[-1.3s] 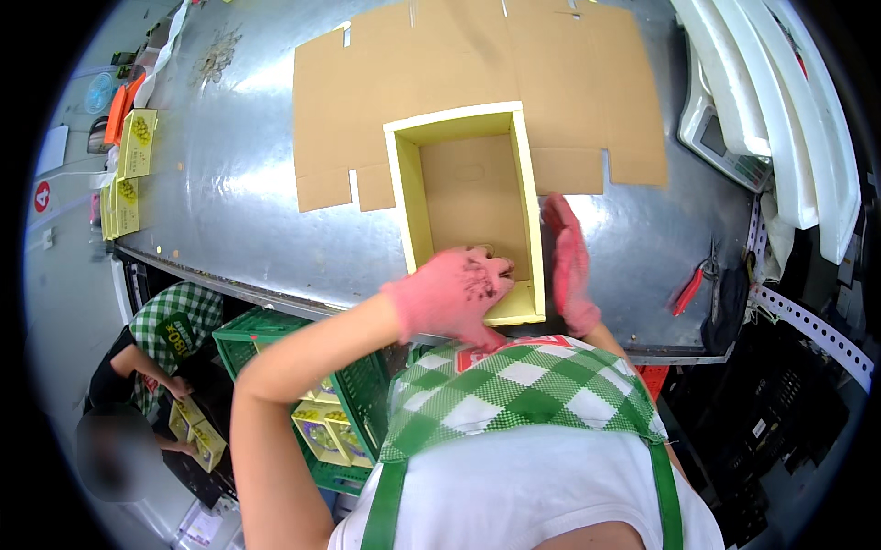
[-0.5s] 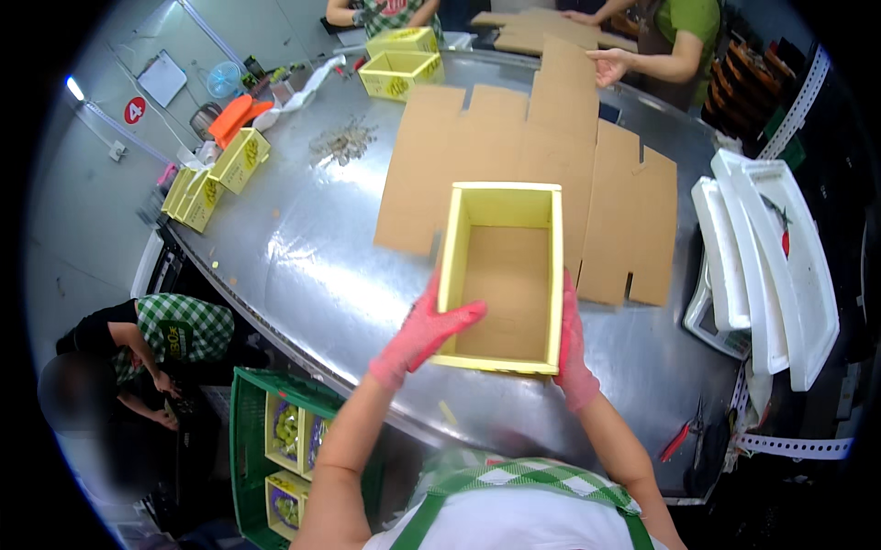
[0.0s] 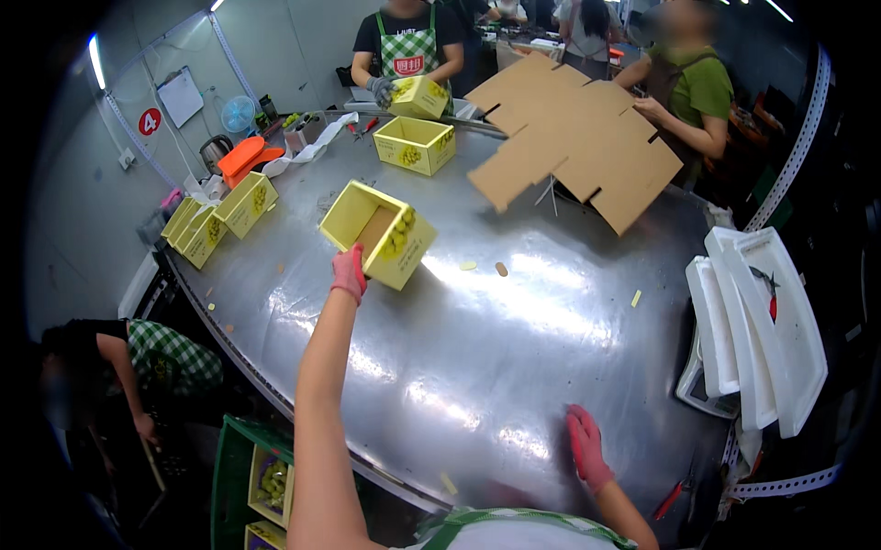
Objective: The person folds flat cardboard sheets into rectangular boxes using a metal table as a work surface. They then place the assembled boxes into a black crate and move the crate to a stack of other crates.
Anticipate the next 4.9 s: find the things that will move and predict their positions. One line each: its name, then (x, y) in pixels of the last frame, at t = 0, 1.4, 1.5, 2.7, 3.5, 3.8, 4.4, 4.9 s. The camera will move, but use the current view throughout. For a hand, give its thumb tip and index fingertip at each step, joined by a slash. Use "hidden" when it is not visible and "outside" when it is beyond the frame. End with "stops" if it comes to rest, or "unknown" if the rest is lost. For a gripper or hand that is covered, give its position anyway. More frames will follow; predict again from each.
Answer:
yellow cardboard box: (379, 234) (407, 150) stops
left hand: (362, 238)/(358, 237) outside outside outside outside outside outside outside
right hand: (569, 419)/(570, 408) (552, 476)/(564, 451) (553, 475)/(564, 451) (427, 483)/(408, 461) (411, 482)/(388, 461) (429, 492)/(410, 463) (432, 499)/(415, 475) (432, 498)/(415, 477)

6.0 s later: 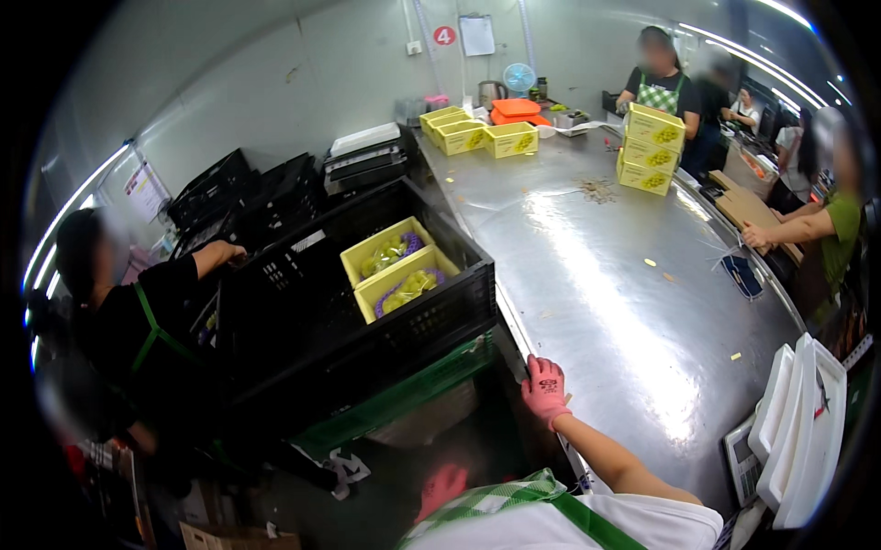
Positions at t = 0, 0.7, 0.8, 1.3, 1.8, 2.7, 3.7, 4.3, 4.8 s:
yellow box of green grapes: (406, 289) (406, 289) (406, 289) (406, 289) (406, 289) (412, 296) (400, 307) (409, 310) (409, 310)
left hand: (463, 474)/(454, 467) (482, 484)/(469, 474) (486, 482)/(472, 473) (476, 486)/(465, 476) (469, 484)/(463, 472) (375, 298)/(368, 310) (358, 325)/(354, 319) (367, 274)/(355, 252) (388, 290)/(384, 279)
right hand: (526, 383)/(532, 357) (525, 381)/(531, 356) (529, 380)/(536, 355) (532, 379)/(536, 354) (533, 380)/(536, 353) (541, 340)/(548, 326) (539, 359)/(543, 344) (537, 346)/(539, 334) (533, 343)/(536, 333)

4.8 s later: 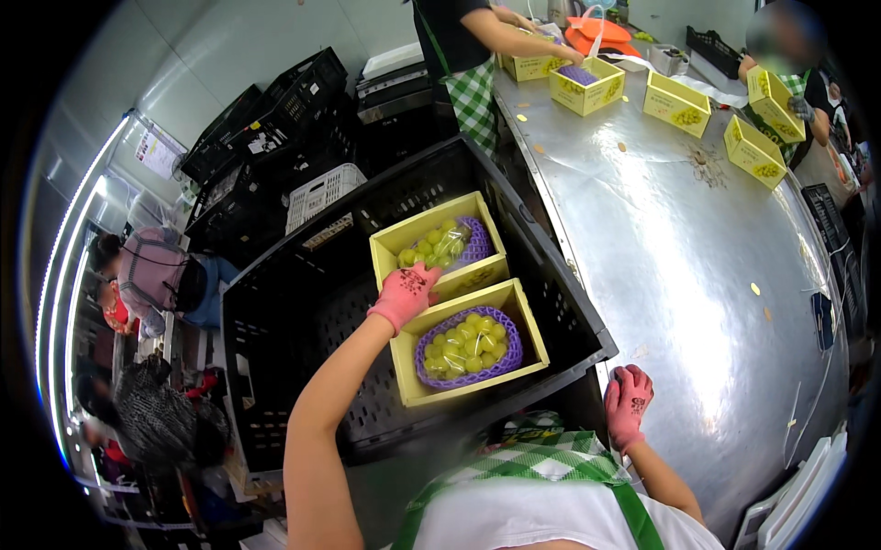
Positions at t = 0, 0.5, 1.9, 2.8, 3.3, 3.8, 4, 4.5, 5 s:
black plastic crate: (410, 313) (410, 313) (410, 313) (361, 342) (359, 364) (295, 541) outside outside hidden
yellow box of green grapes: (468, 344) (468, 344) (468, 344) (468, 344) (459, 363) (305, 542) outside outside outside
yellow box of green grapes: (439, 247) (431, 256) (438, 264) (436, 263) (414, 268) (251, 482) outside outside hidden
left hand: (437, 298)/(432, 279) (421, 307)/(420, 297) (425, 326)/(427, 306) (246, 400)/(251, 390) (250, 447)/(254, 440) outside outside outside unknown
right hand: (614, 386)/(620, 372) (615, 386)/(620, 372) (614, 385)/(620, 371) (538, 226)/(546, 228) (546, 195)/(542, 193) (237, 399)/(238, 385) (218, 490)/(220, 487) outside outside

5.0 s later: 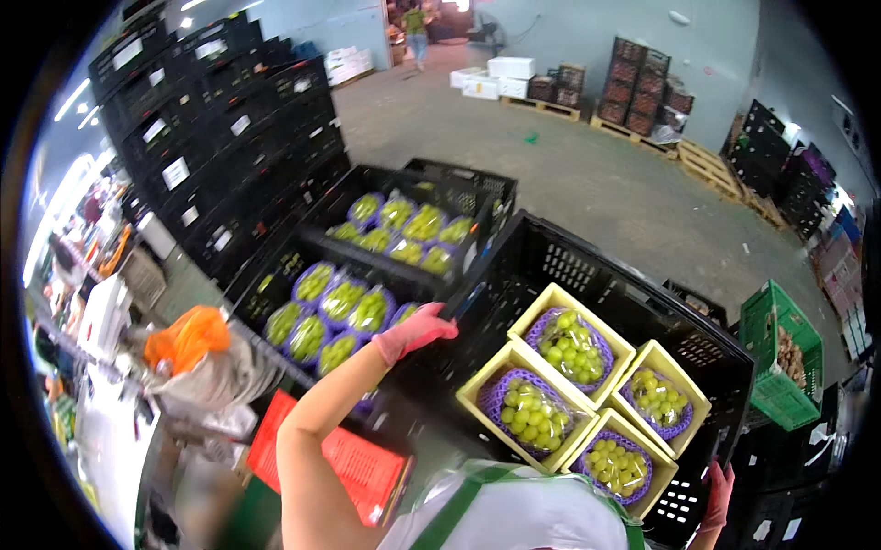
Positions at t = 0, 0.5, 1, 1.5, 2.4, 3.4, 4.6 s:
black plastic crate: (578, 385) (616, 213) (590, 137) (553, 92) (456, 76) (358, 27) (324, 26)
yellow box of green grapes: (617, 466) (656, 283) (633, 172) (587, 115) (484, 82) (354, 26) hidden
yellow box of green grapes: (659, 399) (674, 238) (633, 141) (586, 89) (463, 69) (332, 25) hidden
left hand: (459, 329)/(459, 320) (556, 182)/(544, 185) (539, 137)/(524, 142) (520, 94)/(507, 100) (448, 91)/(443, 94) (393, 1)/(383, 4) (333, 11)/(328, 17)
right hand: (716, 463)/(714, 465) (728, 313)/(727, 318) (691, 171)/(692, 177) (628, 103)/(629, 108) (479, 63)/(480, 63) (333, 14)/(333, 16) (307, 23)/(304, 26)

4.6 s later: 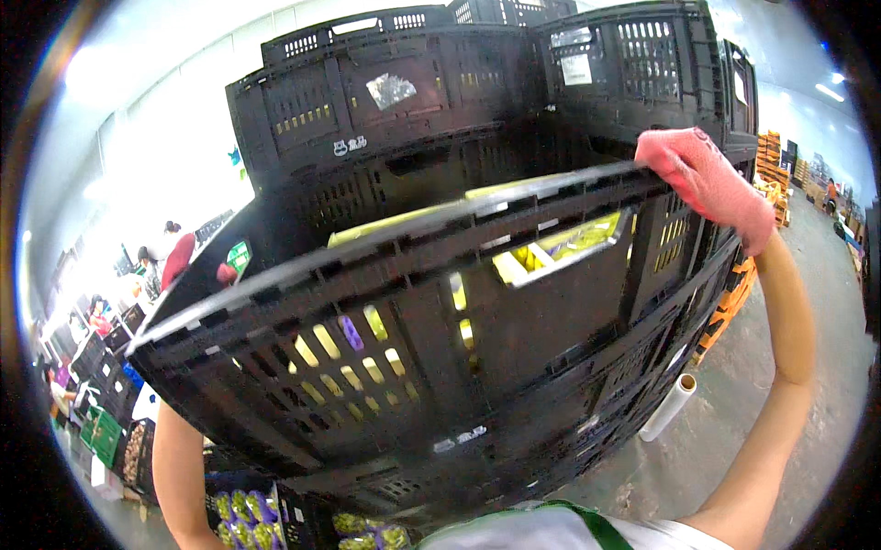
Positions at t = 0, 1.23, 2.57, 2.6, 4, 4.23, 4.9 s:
black plastic crate: (434, 282) (267, 457) hidden hidden hidden hidden hidden
right hand: (641, 148)/(643, 160) (279, 456)/(241, 443) outside outside (206, 429)/(211, 431) (211, 414)/(214, 416) (230, 345)/(229, 347)

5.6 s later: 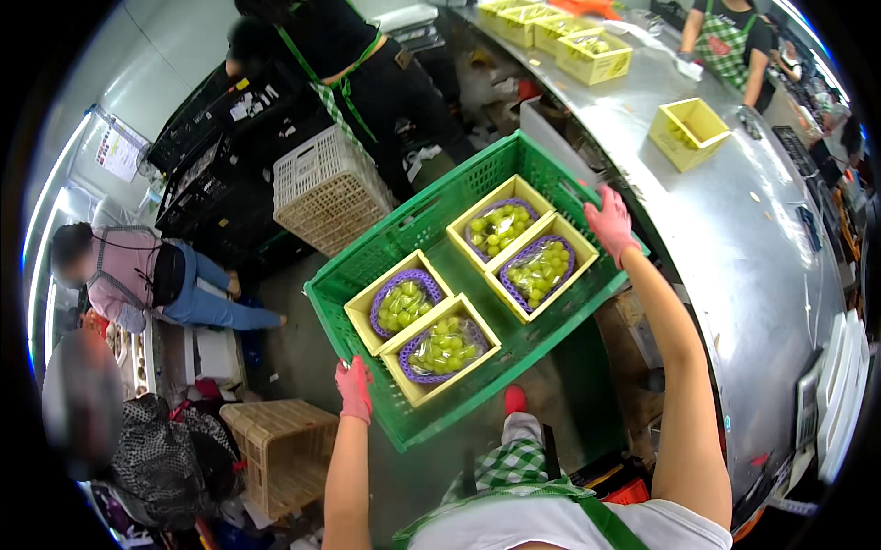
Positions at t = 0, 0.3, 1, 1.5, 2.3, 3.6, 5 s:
yellow box of green grapes: (541, 268) (541, 268) (536, 291) (536, 290) (536, 290) (538, 285) (550, 286)
right hand: (591, 206)/(602, 190) (539, 232)/(534, 228) (539, 267)/(540, 254) (517, 223)/(517, 213) (517, 236)/(509, 224) (544, 248)/(535, 246) (486, 315)/(491, 308)

